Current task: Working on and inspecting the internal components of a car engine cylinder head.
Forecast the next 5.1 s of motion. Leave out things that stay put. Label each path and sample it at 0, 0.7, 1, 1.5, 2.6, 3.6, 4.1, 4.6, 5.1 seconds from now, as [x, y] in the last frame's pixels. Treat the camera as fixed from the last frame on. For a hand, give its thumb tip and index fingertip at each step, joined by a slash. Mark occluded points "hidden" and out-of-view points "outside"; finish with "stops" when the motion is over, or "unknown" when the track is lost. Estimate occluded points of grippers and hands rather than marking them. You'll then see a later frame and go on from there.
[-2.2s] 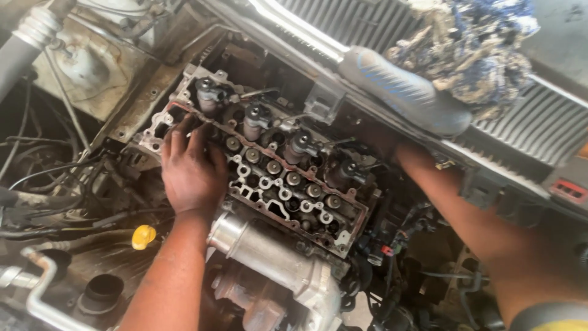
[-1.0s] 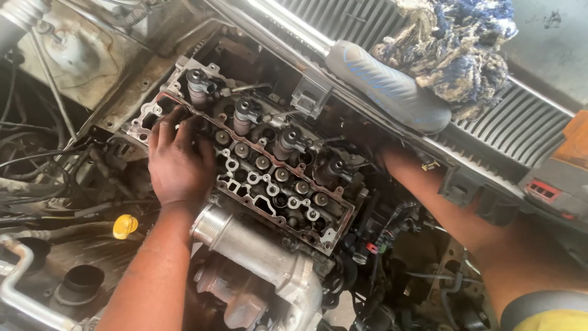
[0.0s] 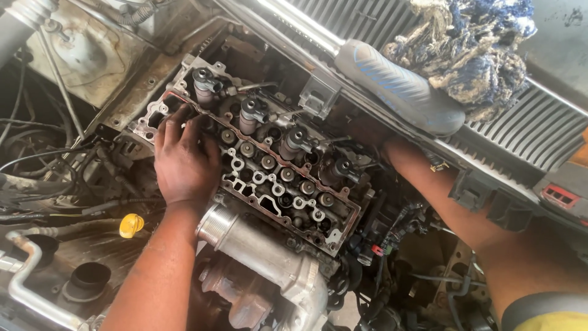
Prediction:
right hand: [384, 153]/[373, 146] [384, 132]/[374, 127] [391, 127]/[382, 122] [393, 128]/[385, 122] [381, 129]/[375, 123] [375, 146]/[370, 138] [380, 165]/[376, 157] [342, 88]/[339, 80] [334, 93]/[334, 82]

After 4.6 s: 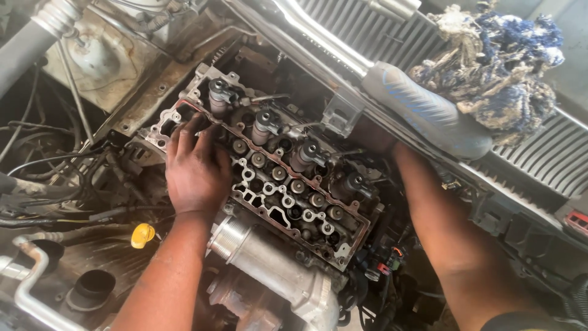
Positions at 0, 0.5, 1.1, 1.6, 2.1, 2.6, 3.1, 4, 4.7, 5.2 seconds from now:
right hand: [354, 100]/[351, 93] [345, 105]/[346, 94] [340, 120]/[341, 117] [339, 123]/[341, 121] [339, 129]/[344, 126] [358, 139]/[352, 133] [344, 133]/[359, 127] [364, 137]/[365, 135] [340, 134]/[347, 130] [357, 136]/[362, 128]

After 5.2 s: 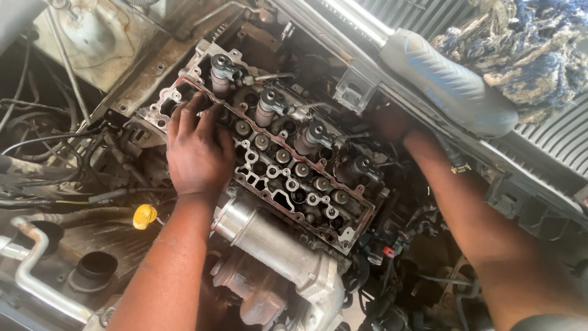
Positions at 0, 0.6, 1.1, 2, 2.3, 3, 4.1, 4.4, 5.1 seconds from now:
black wiring harness with pale tag: [379, 108] [382, 111] [383, 109] [381, 109] hidden hidden [338, 94] [338, 100] [340, 85]
right hand: [361, 120]/[367, 111] [359, 119]/[381, 98] [369, 119]/[387, 103] [344, 119]/[369, 108] [351, 105]/[355, 100] [343, 108]/[356, 112] [347, 115]/[338, 116] [346, 115]/[340, 115] [351, 114]/[342, 115]

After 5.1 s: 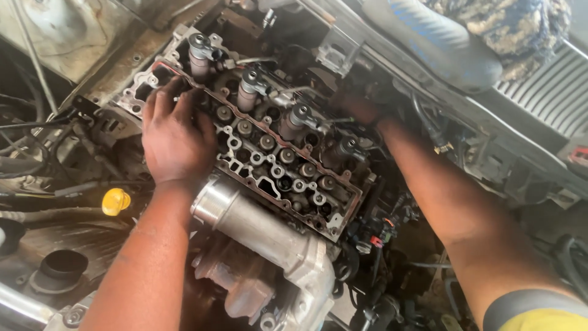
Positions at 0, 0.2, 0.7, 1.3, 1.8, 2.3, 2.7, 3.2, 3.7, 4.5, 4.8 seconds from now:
black wiring harness with pale tag: [324, 81] [328, 80] [325, 93] [326, 90] [321, 92] [317, 77] [315, 80] hidden hidden hidden hidden
right hand: [336, 110]/[327, 111] [336, 110]/[328, 112] [331, 108]/[334, 107] [332, 103]/[338, 105] [337, 73]/[328, 71] [335, 76]/[327, 79] [322, 83]/[323, 87] [339, 103]/[335, 84] [341, 99]/[338, 84] [335, 107]/[333, 102] [333, 112]/[333, 110]

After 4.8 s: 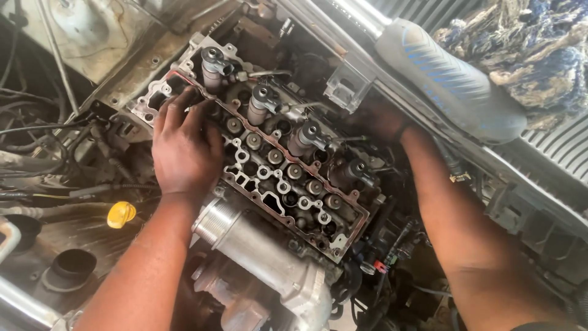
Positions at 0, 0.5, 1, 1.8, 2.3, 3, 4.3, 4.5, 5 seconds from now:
black wiring harness with pale tag: hidden [383, 116] [385, 111] [336, 93] [330, 99] [332, 90] [340, 87] [338, 84] [337, 89]
right hand: [346, 123]/[346, 120] [344, 122]/[340, 125] [351, 130]/[340, 120] [345, 107]/[344, 87] [341, 117]/[368, 115] [334, 103]/[343, 92] [342, 105]/[344, 104] [339, 118]/[338, 113] [338, 115]/[340, 109]

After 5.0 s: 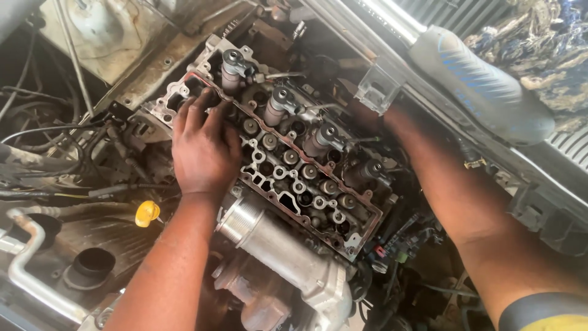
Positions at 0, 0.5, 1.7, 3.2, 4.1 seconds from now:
left hand: [225, 124]/[226, 99] [224, 124]/[227, 97] [226, 124]/[229, 96] [211, 108]/[228, 83] [210, 54]/[199, 53]
right hand: [348, 113]/[350, 107] [353, 106]/[357, 100] [363, 116]/[369, 93] [344, 99]/[349, 88] [357, 96]/[355, 96]

